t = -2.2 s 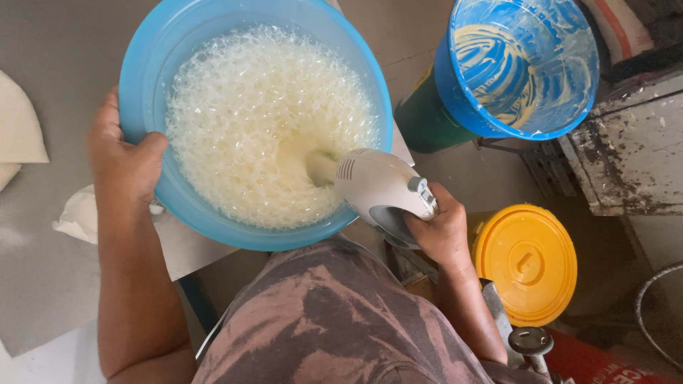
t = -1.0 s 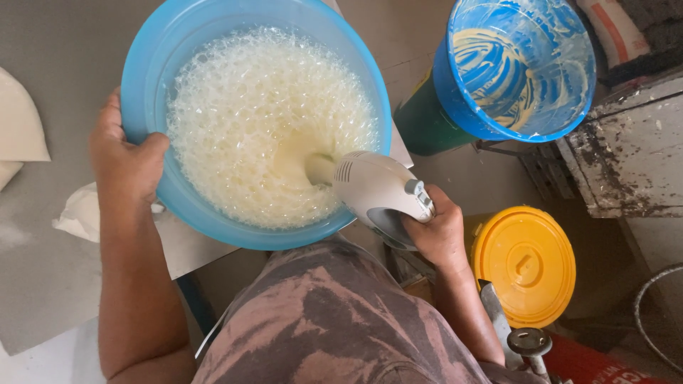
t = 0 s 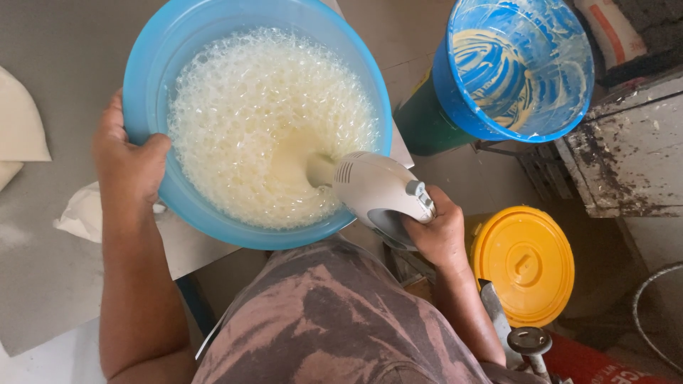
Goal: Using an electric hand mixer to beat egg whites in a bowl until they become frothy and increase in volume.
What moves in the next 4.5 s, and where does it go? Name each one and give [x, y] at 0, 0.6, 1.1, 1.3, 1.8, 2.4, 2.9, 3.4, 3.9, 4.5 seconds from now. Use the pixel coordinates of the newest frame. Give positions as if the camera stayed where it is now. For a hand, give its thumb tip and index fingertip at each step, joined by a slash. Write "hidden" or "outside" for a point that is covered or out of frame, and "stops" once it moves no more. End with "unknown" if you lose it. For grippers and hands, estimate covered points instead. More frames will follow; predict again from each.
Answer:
white and grey electric hand mixer: [383, 194] [387, 178] [389, 176] [391, 183] [389, 184] [386, 189] [387, 183] [383, 176] [373, 197] [376, 199]
left hand: [155, 140]/[134, 86] [155, 142]/[137, 85] [155, 138]/[129, 87] [155, 141]/[131, 89] [154, 136]/[143, 85] [153, 121]/[150, 71] [153, 147]/[135, 89] [151, 147]/[141, 96] [154, 121]/[143, 71] [153, 114]/[146, 64]
right hand: [404, 214]/[412, 191] [405, 198]/[415, 179] [408, 199]/[417, 187] [412, 195]/[422, 178] [409, 197]/[422, 177] [409, 203]/[417, 190] [410, 196]/[419, 178] [403, 202]/[414, 187] [398, 219]/[402, 196] [398, 222]/[404, 203]

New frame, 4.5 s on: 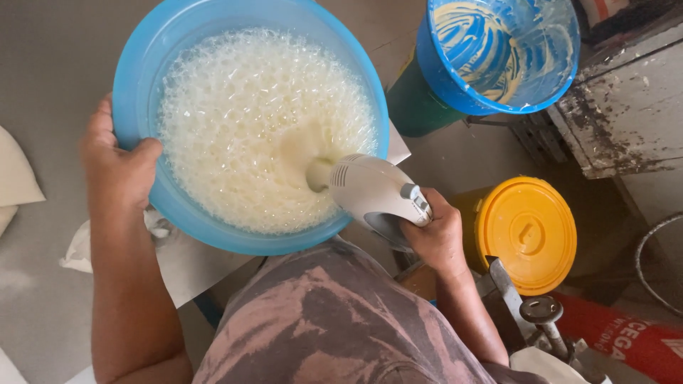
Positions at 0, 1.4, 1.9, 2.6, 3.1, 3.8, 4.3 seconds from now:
white and grey electric hand mixer: [380, 196] [383, 198] [383, 197] [384, 195] [381, 187] [390, 186] [392, 188]
right hand: [405, 217]/[408, 197] [408, 219]/[413, 199] [405, 216]/[411, 194] [409, 214]/[414, 192] [405, 211]/[411, 201] [417, 202]/[419, 189] [413, 200]/[421, 182]

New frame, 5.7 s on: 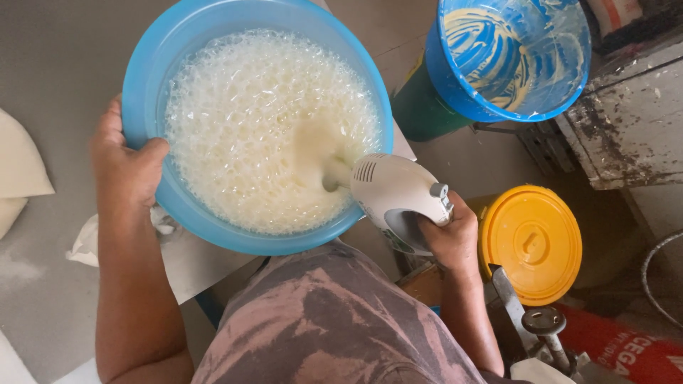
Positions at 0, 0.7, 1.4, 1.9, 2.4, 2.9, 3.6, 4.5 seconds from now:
white and grey electric hand mixer: [399, 197] [397, 199] [393, 204] [392, 205] [390, 207] [388, 202] [389, 184] [382, 201]
left hand: [154, 144]/[147, 96] [156, 137]/[143, 86] [155, 133]/[149, 83] [155, 133]/[146, 82] [155, 132]/[146, 82] [152, 134]/[142, 84] [153, 135]/[143, 86] [161, 128]/[148, 77]
right hand: [420, 214]/[427, 194] [417, 219]/[424, 202] [412, 224]/[419, 210] [413, 228]/[419, 213] [408, 228]/[416, 211] [413, 216]/[417, 200] [411, 210]/[417, 201] [404, 223]/[410, 200]

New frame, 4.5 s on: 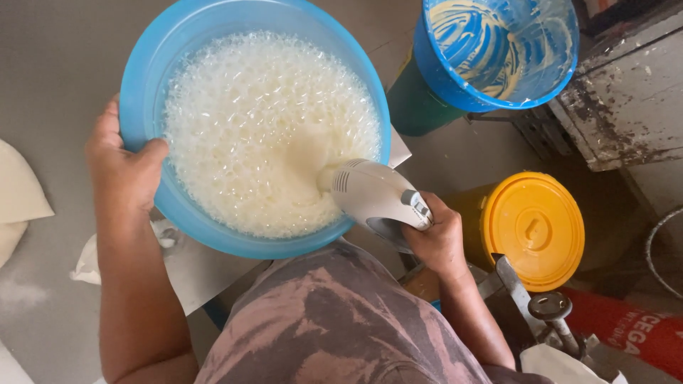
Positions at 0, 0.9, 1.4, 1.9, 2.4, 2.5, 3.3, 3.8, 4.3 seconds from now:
white and grey electric hand mixer: [380, 199] [381, 199] [380, 200] [385, 199] [397, 178] [399, 181] [389, 187] [295, 107] [276, 80]
left hand: [154, 143]/[138, 93] [156, 144]/[143, 95] [157, 144]/[140, 94] [156, 145]/[141, 92] [153, 144]/[136, 91] [156, 145]/[135, 96] [155, 147]/[136, 98] [144, 125]/[135, 115] [153, 161]/[124, 160]
right hand: [404, 220]/[408, 196] [401, 218]/[407, 194] [403, 219]/[407, 194] [413, 218]/[417, 193] [415, 195]/[423, 175] [419, 192]/[425, 175] [414, 194]/[418, 165] [294, 106]/[305, 68] [287, 75]/[288, 41]

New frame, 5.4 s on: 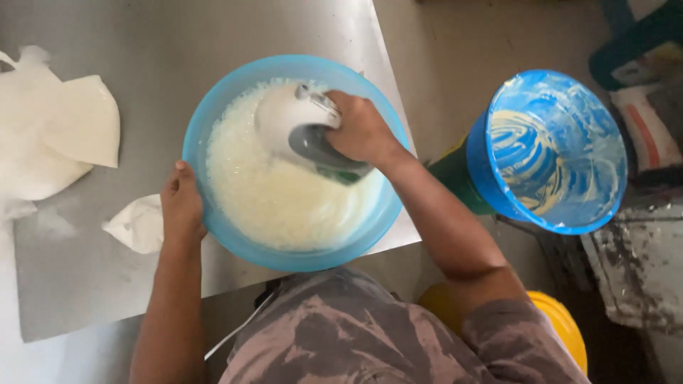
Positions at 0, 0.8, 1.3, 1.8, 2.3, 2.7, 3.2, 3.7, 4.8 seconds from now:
white and grey electric hand mixer: [306, 132] [297, 145] [331, 132] [289, 130] [284, 107] [321, 193] [289, 112] [295, 144] [307, 100]
left hand: [178, 161]/[201, 164] [181, 163]/[177, 164] [177, 148]/[180, 142] [175, 155]/[180, 150] [175, 172]/[179, 161] [170, 163]/[179, 157] [177, 172]/[179, 168] [177, 172]/[179, 167] [196, 171]/[178, 160]
right hand: [330, 128]/[321, 109] [314, 137]/[308, 105] [351, 119]/[346, 93] [313, 134]/[303, 106] [303, 97]/[295, 73] [348, 183]/[326, 148] [306, 110]/[297, 77] [315, 136]/[306, 106] [310, 86]/[322, 66]

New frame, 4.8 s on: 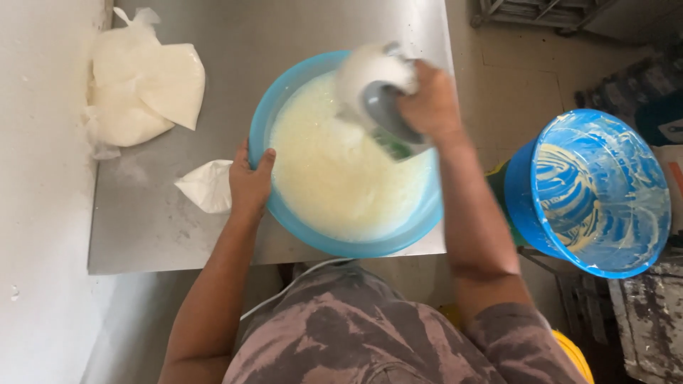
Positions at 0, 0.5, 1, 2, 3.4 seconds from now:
white and grey electric hand mixer: [382, 100] [428, 173] [343, 127] [398, 102] [338, 133]
left hand: [269, 149]/[250, 137] [246, 140]/[245, 141] [250, 140]/[249, 140] [256, 141]/[244, 141] [252, 134]/[245, 133]
right hand: [389, 88]/[403, 71] [453, 160]/[448, 132] [365, 128]/[362, 92] [415, 96]/[409, 83] [365, 127]/[357, 111]

